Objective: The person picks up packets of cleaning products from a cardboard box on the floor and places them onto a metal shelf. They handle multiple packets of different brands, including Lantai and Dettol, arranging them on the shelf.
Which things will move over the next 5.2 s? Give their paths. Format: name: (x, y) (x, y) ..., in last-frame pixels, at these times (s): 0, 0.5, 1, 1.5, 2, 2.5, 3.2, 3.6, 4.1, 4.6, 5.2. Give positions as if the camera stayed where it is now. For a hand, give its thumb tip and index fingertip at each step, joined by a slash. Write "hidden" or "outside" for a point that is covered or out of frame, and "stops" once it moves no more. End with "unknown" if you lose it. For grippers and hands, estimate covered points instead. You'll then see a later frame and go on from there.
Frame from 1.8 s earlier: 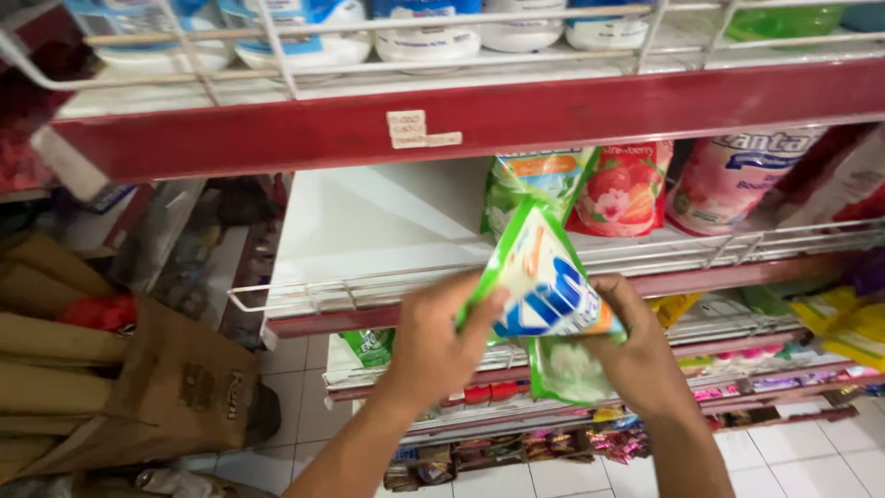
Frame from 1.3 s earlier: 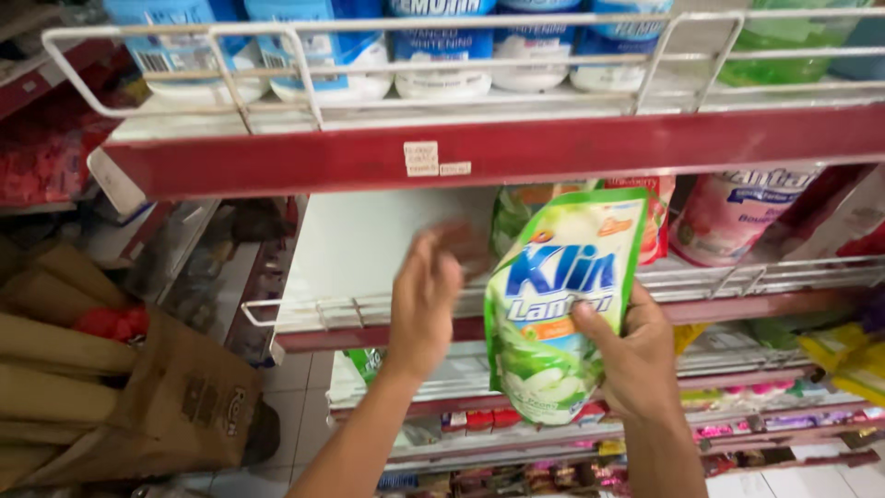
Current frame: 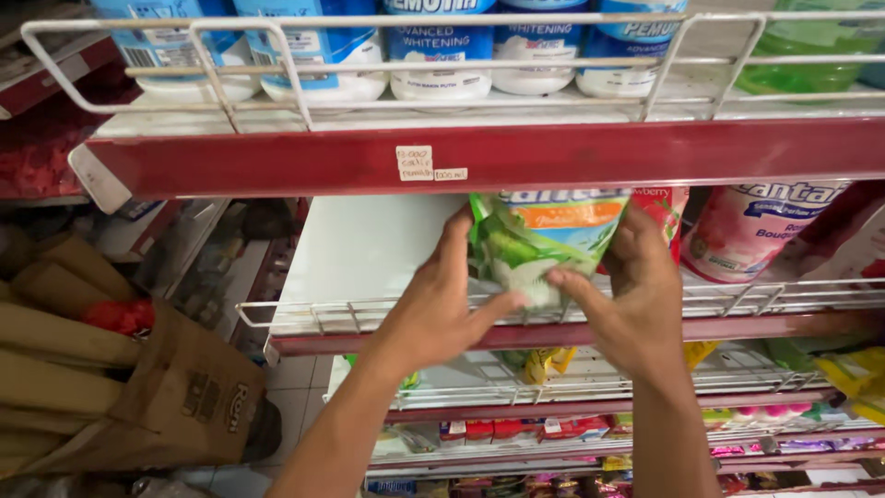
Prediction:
green Klin Lantai pouch: (546, 238) (549, 231) (563, 220) (546, 225) (552, 222) (562, 219) hidden hidden hidden hidden hidden
left hand: (524, 304)/(477, 205) (516, 273)/(482, 197) (522, 276)/(490, 202) (513, 257)/(491, 247) (505, 233)/(482, 202) (519, 273)/(505, 212) outside outside outside outside outside
right hand: (554, 276)/(599, 204) (547, 261)/(592, 204) (552, 274)/(602, 230) (546, 266)/(589, 234) (568, 239)/(590, 243) (566, 256)/(614, 226) outside outside outside outside outside

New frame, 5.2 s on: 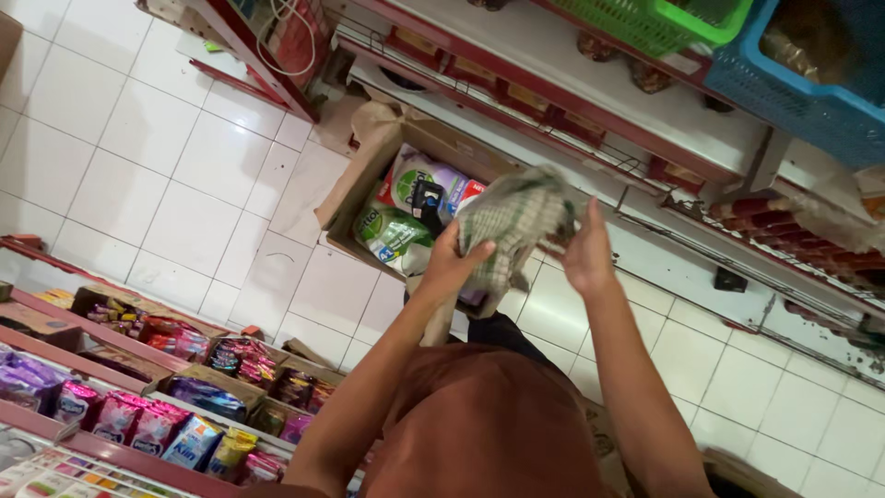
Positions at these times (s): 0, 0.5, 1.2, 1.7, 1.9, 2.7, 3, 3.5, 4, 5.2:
checked cleaning cloth: (512, 228) (451, 217) (459, 218) (441, 260) (460, 240) (471, 239) (466, 273) (470, 304) (510, 281) (473, 224)
green Dettol pouch: (390, 235) (390, 235) (390, 235) (390, 235) (371, 209) (386, 221) (411, 211) (445, 237) (439, 244) (411, 180)
left hand: (488, 247)/(485, 227) (439, 227)/(434, 222) (455, 253)/(446, 209) (449, 226)/(446, 228) (408, 224)/(401, 219) (368, 227)/(367, 217) (416, 242)/(425, 223) (451, 300)/(457, 282) (395, 216)/(425, 206) (381, 190)/(422, 171)
right hand: (595, 201)/(562, 205) (496, 224)/(492, 216) (494, 207)/(490, 207) (457, 253)/(456, 233) (485, 232)/(487, 230) (493, 229)/(489, 225) (479, 227)/(465, 226) (479, 256)/(477, 243) (509, 249)/(493, 255) (467, 243)/(473, 202)

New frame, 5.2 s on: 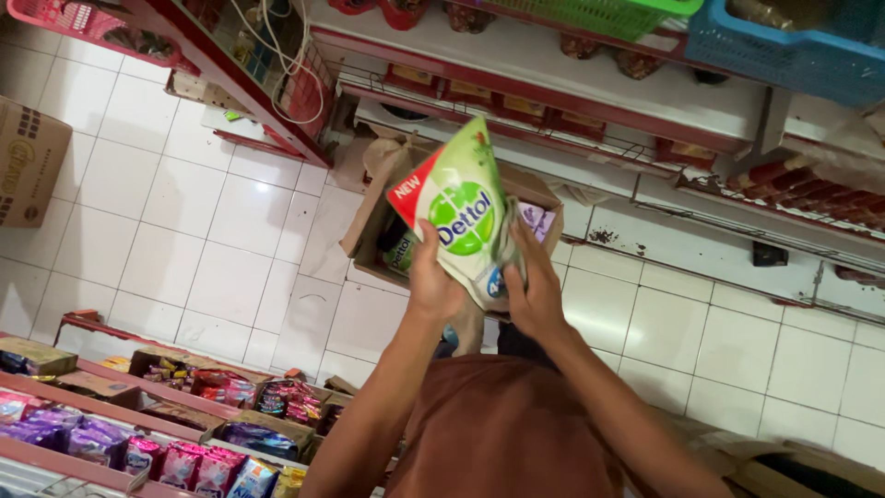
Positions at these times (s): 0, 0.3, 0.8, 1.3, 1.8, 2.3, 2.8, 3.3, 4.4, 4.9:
checked cleaning cloth: (513, 249) (481, 227) (540, 249) (528, 243) (519, 259) (524, 246) (474, 232) stops
green Dettol pouch: (459, 214) (469, 204) (485, 245) (472, 303) (466, 339) (429, 360) (441, 316) (458, 253) (497, 214) (502, 211)
black barcode scanner: (391, 232) (391, 232) (391, 232) (391, 232) (391, 232) (391, 232) (391, 232) hidden (438, 183) (450, 181)
left hand: (422, 218)/(460, 198) (424, 224)/(467, 206) (430, 225)/(455, 216) (408, 230)/(420, 244) (414, 267)/(423, 282) (374, 303)/(383, 320) (402, 246)/(412, 255) (420, 226)/(449, 203) (464, 193)/(429, 177) (483, 190)/(457, 181)
right hand: (506, 266)/(511, 226) (463, 275)/(464, 234) (548, 230)/(534, 211) (535, 273)/(521, 237) (535, 296)/(507, 281) (524, 212)/(511, 206) (521, 248)/(496, 243) (518, 248)/(515, 221) (515, 234)/(515, 211) (516, 219)/(522, 202)

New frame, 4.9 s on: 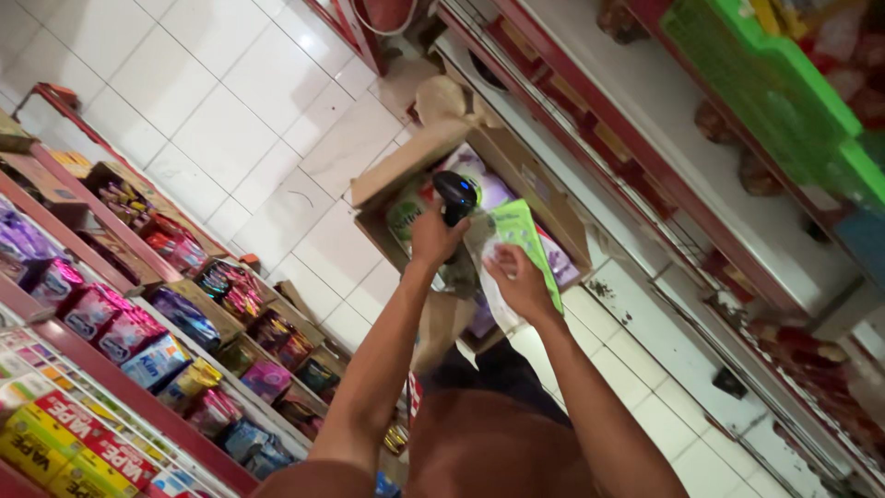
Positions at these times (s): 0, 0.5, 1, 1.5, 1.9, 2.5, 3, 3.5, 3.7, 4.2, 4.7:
green Dettol pouch: (514, 263) (490, 226) (502, 208) (496, 222) (497, 227) (451, 179) (436, 180) (448, 206) (439, 206) (419, 261) (399, 470)
black barcode scanner: (455, 198) (548, 261) (558, 253) (551, 252) (553, 231) (539, 286) (531, 289) (526, 235) (504, 215) (525, 267) (561, 356)
left hand: (470, 220)/(449, 198) (504, 279)/(500, 268) (500, 252)/(494, 259) (492, 260)/(488, 241) (483, 262)/(494, 239) (471, 253)/(479, 229) (463, 255)/(465, 234) (452, 267)/(457, 259) (453, 269)/(454, 257) (497, 328)/(443, 310) outside
right hand: (488, 264)/(498, 250) (536, 268)/(533, 267) (533, 254)/(543, 253) (524, 254)/(531, 251) (520, 250)/(528, 232) (516, 302)/(518, 299) (510, 310)/(513, 308) (516, 242)/(519, 251) (491, 220)/(501, 196) (431, 272)/(413, 257) (423, 433)/(395, 439)

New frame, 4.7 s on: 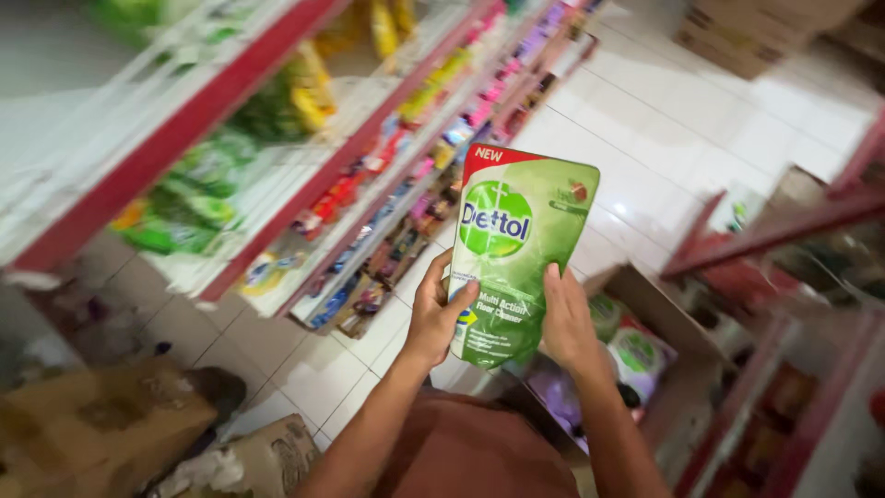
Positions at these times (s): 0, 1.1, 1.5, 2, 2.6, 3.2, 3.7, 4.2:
green Dettol pouch: (514, 256) (16, 224) outside outside (10, 121) (5, 110) outside outside
left hand: (477, 286)/(467, 251) outside/(39, 267) outside (35, 226)/outside (17, 168)/outside (67, 179)/outside (120, 189)/(59, 156) (111, 185)/(53, 151)
right hand: (552, 265)/(529, 257) (163, 296)/(156, 199) (131, 246)/(91, 123) (105, 189)/(118, 105) (60, 119)/(88, 61) (98, 150)/(113, 94) (113, 150)/(101, 110) (130, 153)/(107, 113)

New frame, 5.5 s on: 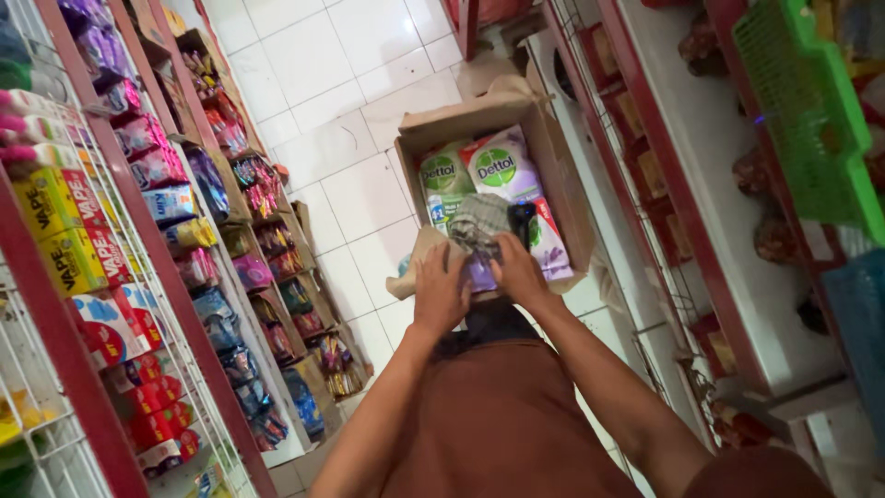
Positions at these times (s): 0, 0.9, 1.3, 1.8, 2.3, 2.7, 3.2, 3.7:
checked cleaning cloth: (478, 221) (453, 226) (433, 220) (404, 221) (466, 239) (445, 266) (441, 285) (499, 272)
purple Dettol pouch: (532, 246) (532, 246) (532, 246) (532, 246) (532, 246) (532, 246) (465, 244) (449, 248)
left hand: (467, 284)/(463, 250) (417, 214)/(414, 202) (402, 196)/(400, 176) (369, 199)/(363, 168) (416, 247)/(419, 228) (432, 252)/(433, 222) (437, 256)/(433, 256) (436, 238)/(446, 231)
right hand: (492, 261)/(495, 237) (480, 231)/(485, 224) (448, 237)/(456, 234) (433, 224)/(447, 223) (444, 277)/(454, 278) (440, 280)/(454, 272) (460, 281)/(460, 281) (525, 279)/(524, 286)

